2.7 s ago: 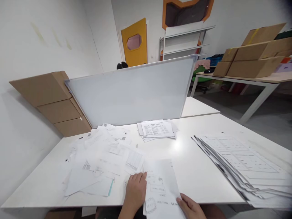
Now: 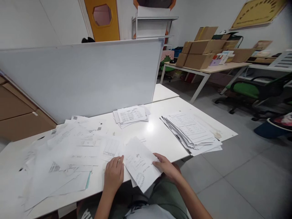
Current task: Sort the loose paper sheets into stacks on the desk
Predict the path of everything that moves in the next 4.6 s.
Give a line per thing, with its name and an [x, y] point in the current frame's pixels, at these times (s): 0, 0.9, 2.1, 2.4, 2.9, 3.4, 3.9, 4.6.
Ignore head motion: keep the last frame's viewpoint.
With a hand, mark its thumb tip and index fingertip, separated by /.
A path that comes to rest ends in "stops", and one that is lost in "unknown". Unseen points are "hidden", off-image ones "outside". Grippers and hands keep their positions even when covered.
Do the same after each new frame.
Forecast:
white sheet with handwriting and oval stamp: [141, 164] [141, 162] [136, 166] [145, 161] [188, 123] [186, 127] [189, 128] [189, 128]
right hand: [153, 162]/[149, 155] [154, 166]/[152, 159] [146, 167]/[143, 161] [161, 159]/[158, 155] [202, 126]/[203, 119] [203, 128]/[200, 122] [147, 166]/[143, 150] [150, 183]/[139, 165]

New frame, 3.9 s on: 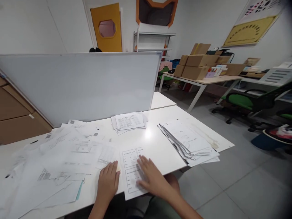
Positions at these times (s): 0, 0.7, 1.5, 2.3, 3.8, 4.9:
white worksheet with printed grid boxes: [135, 172] [140, 172] [136, 172] [131, 176] [187, 135] [185, 133]
right hand: [144, 176]/[141, 159] [147, 195]/[136, 175] [142, 196]/[133, 179] [140, 199]/[128, 181] [194, 148]/[185, 139] [199, 142]/[187, 134]

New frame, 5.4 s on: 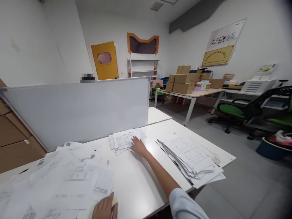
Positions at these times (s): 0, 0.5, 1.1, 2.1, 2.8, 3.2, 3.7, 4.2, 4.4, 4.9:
densely printed white form: [127, 139] [128, 147] [145, 207] [139, 209] [140, 208] [141, 204] [140, 208] [140, 203] [138, 207] [136, 214]
right hand: [133, 148]/[132, 140] [137, 152]/[131, 149] [147, 184]/[147, 187] [145, 185]/[142, 188] [146, 187]/[142, 191] [146, 186]/[143, 188] [145, 186]/[142, 188] [146, 185]/[143, 186] [144, 187]/[141, 188] [144, 191]/[138, 193]

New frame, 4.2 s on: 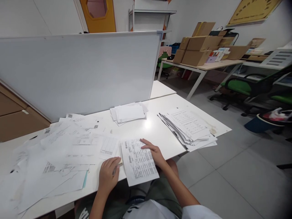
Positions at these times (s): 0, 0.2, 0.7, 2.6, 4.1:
densely printed white form: [139, 161] [137, 164] [135, 168] [189, 124] [189, 124]
right hand: [144, 149]/[142, 149] [142, 150]/[139, 151] [142, 152]/[137, 154] [145, 121]/[147, 115] [142, 124]/[140, 121]

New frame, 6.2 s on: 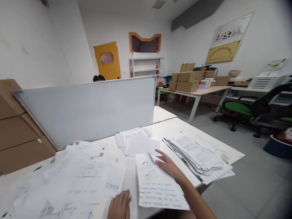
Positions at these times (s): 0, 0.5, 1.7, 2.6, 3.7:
white sheet with drawing and handwritten lines: [158, 181] [150, 186] [152, 180] [155, 179] [157, 199]
left hand: [126, 202]/[129, 192] [127, 202]/[131, 191] [137, 178]/[136, 179] [141, 184]/[138, 189] [144, 206]/[141, 209]
right hand: [156, 159]/[155, 150] [155, 170]/[155, 168] [165, 167]/[161, 166] [168, 164]/[164, 163] [170, 190]/[161, 185]

